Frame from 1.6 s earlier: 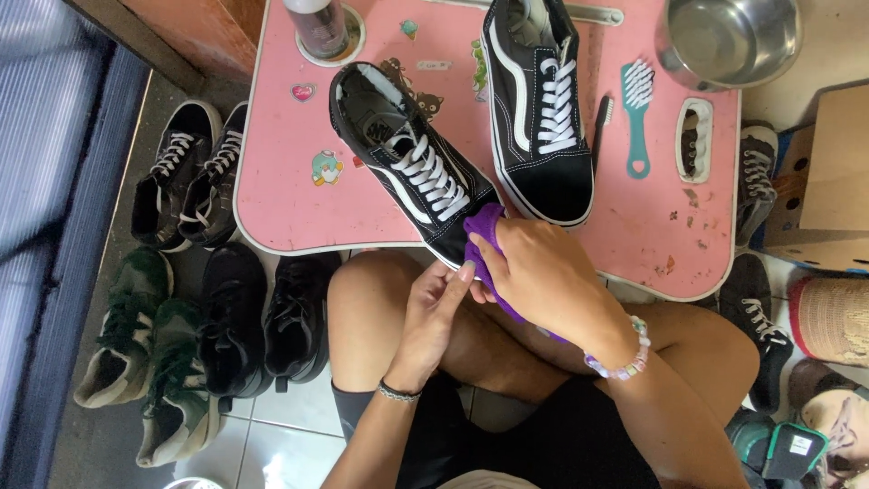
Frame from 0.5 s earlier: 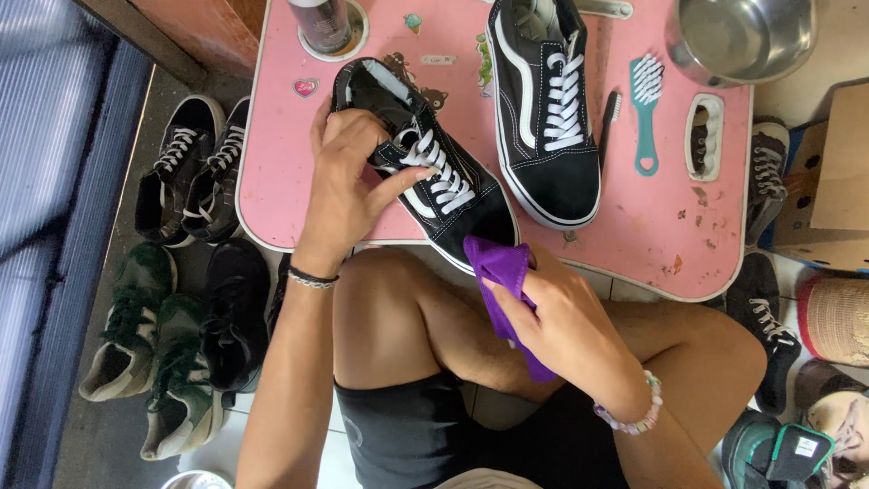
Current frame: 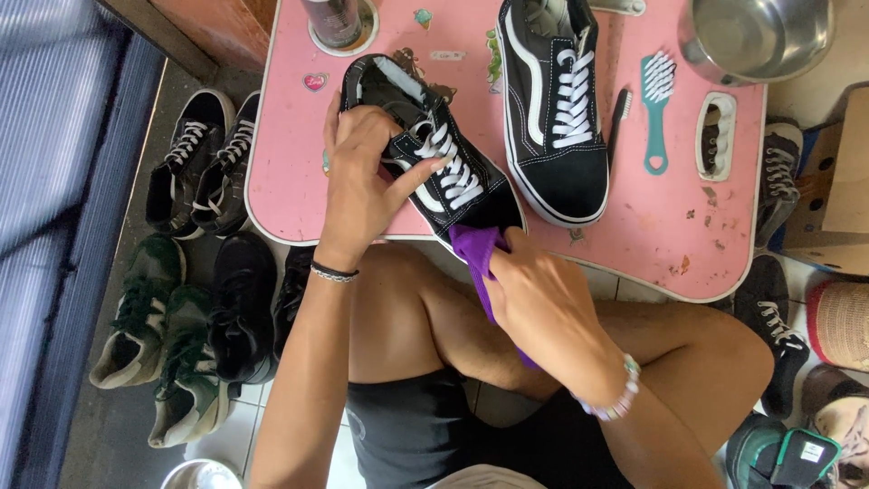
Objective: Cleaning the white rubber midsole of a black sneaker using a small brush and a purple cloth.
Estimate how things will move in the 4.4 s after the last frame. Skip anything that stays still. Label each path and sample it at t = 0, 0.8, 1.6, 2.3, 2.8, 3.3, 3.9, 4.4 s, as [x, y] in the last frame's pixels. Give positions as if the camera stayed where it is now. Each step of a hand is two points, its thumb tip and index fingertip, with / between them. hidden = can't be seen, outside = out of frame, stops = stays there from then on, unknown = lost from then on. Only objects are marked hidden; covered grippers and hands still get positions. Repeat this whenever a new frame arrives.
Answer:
purple cloth: [479, 261] [529, 239] [538, 256] [528, 252] [542, 282] [532, 258] [524, 285] [517, 300]
right hand: [494, 272]/[500, 271] [546, 230]/[533, 233] [543, 240]/[533, 253] [537, 236]/[523, 240] [552, 254]/[532, 263] [541, 233]/[523, 240] [532, 270]/[519, 278] [520, 288]/[513, 275]

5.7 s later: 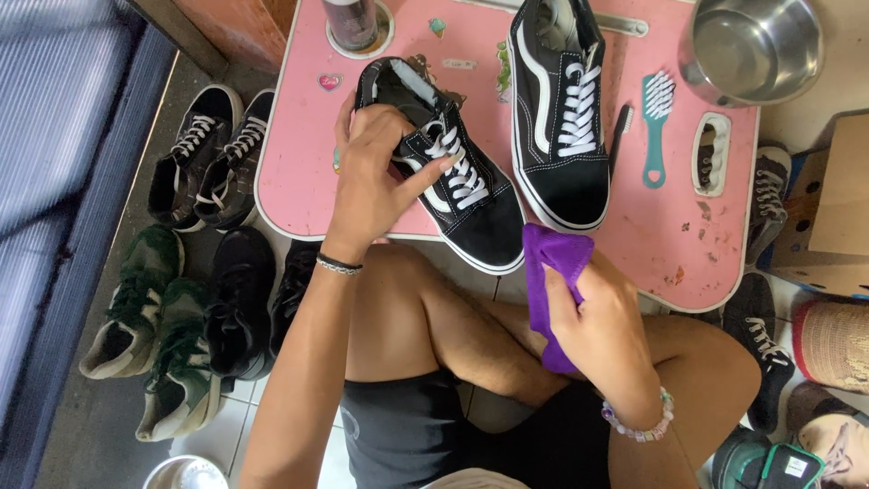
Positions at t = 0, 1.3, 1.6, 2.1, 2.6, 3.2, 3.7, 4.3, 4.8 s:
purple cloth: [550, 278] [522, 276] [536, 312] [542, 289] [499, 257] [517, 293] [490, 250] [504, 277] [473, 287]
right hand: [550, 275]/[545, 255] [516, 273]/[527, 295] [524, 274]/[519, 264] [532, 268]/[527, 255] [496, 272]/[485, 276] [507, 249]/[504, 258] [481, 262]/[467, 266] [496, 249]/[492, 254] [464, 288]/[455, 302]

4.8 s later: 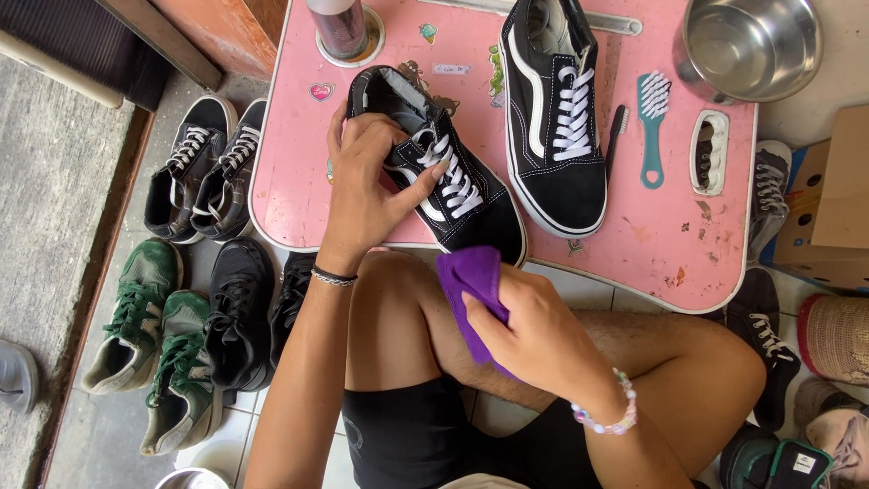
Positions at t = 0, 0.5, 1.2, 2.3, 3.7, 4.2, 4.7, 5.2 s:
black sneaker with white laces: [436, 170] [435, 167] [436, 168] [446, 256] [456, 197] stops
purple cloth: [471, 292] [492, 320] [508, 331] [674, 351] [676, 248] [699, 220] stops
teal scrub brush: [652, 126] [652, 126] [652, 126] [652, 126] [652, 126] [652, 126] [637, 222] [582, 227]
left hand: [445, 168]/[407, 152] [438, 171]/[405, 150] [420, 178]/[405, 155] [335, 337]/[322, 314] [420, 214]/[399, 188] [421, 206]/[409, 190] [409, 215]/[406, 196] [408, 215]/[405, 198]
right hand: [463, 293]/[454, 307] [490, 326]/[477, 301] [513, 292]/[498, 306] [630, 375]/[627, 328] [699, 231]/[710, 220] [653, 157]/[676, 144] [660, 251]/[651, 246] [605, 250]/[603, 239]

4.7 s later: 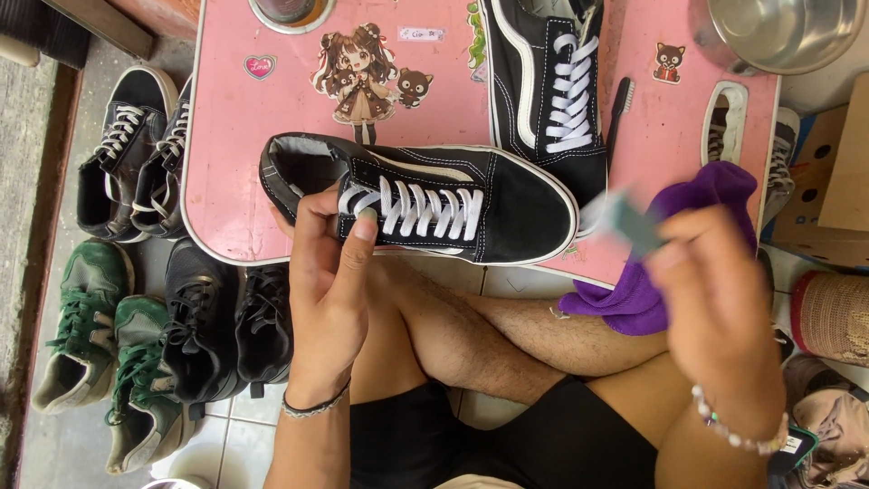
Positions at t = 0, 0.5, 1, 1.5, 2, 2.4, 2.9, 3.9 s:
teal scrub brush: [638, 228] [573, 234] [560, 229] [585, 205] [562, 213] [568, 191] [665, 143] [656, 152]
right hand: [661, 253]/[650, 246] [599, 253]/[597, 240] [571, 242]/[586, 227] [596, 223]/[612, 219] [572, 229]/[583, 228] [577, 203]/[595, 210] [674, 181]/[686, 171] [477, 289]/[491, 224]

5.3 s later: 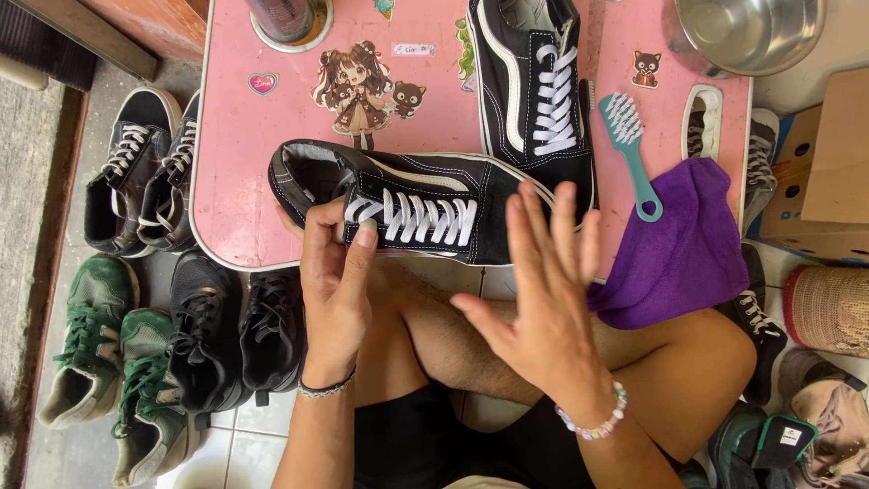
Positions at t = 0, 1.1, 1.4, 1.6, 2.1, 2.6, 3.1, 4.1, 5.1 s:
black sneaker with white laces: [418, 208] [423, 228] [423, 230] [420, 231] [417, 228] [415, 223] [391, 200] stops
black toothbrush: [589, 144] [589, 144] [589, 144] [589, 144] [589, 144] [589, 144] [598, 146] [745, 4] [799, 21]
left hand: [370, 233]/[366, 214] [376, 244]/[371, 225] [377, 246]/[370, 228] [378, 239]/[374, 230] [383, 235]/[379, 228] [378, 223]/[374, 205] [358, 184]/[348, 171] stops
right hand: [452, 296]/[518, 200] [535, 294]/[555, 245] [534, 296]/[553, 246] [544, 271]/[549, 242] [547, 270]/[550, 249] [575, 239]/[565, 243] [593, 160]/[597, 154] [784, 20]/[776, 20] [805, 58]/[835, 32]

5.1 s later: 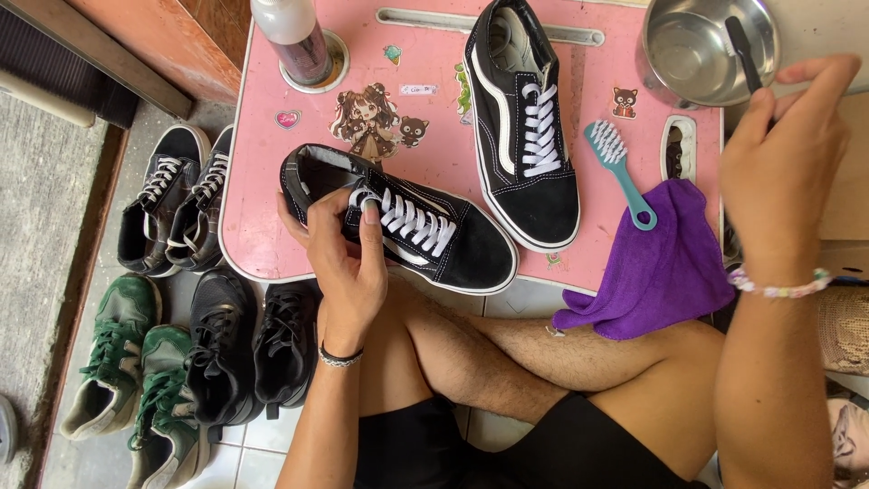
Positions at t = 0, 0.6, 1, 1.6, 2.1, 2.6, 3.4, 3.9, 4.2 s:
black toothbrush: [748, 65] [706, 113] [593, 260] [555, 285] [539, 313] [550, 282] [539, 304] [553, 292] [550, 297]
left hand: [371, 209]/[360, 196] [372, 212]/[358, 195] [437, 239]/[358, 191] [432, 232]/[360, 199] stops
right hand: [770, 95]/[791, 72] [717, 142]/[732, 132] [607, 276]/[606, 254] [581, 301]/[573, 279] [564, 333]/[553, 309] [574, 301]/[566, 277] [565, 327]/[558, 304] [580, 316]/[573, 293] [573, 319]/[566, 298]

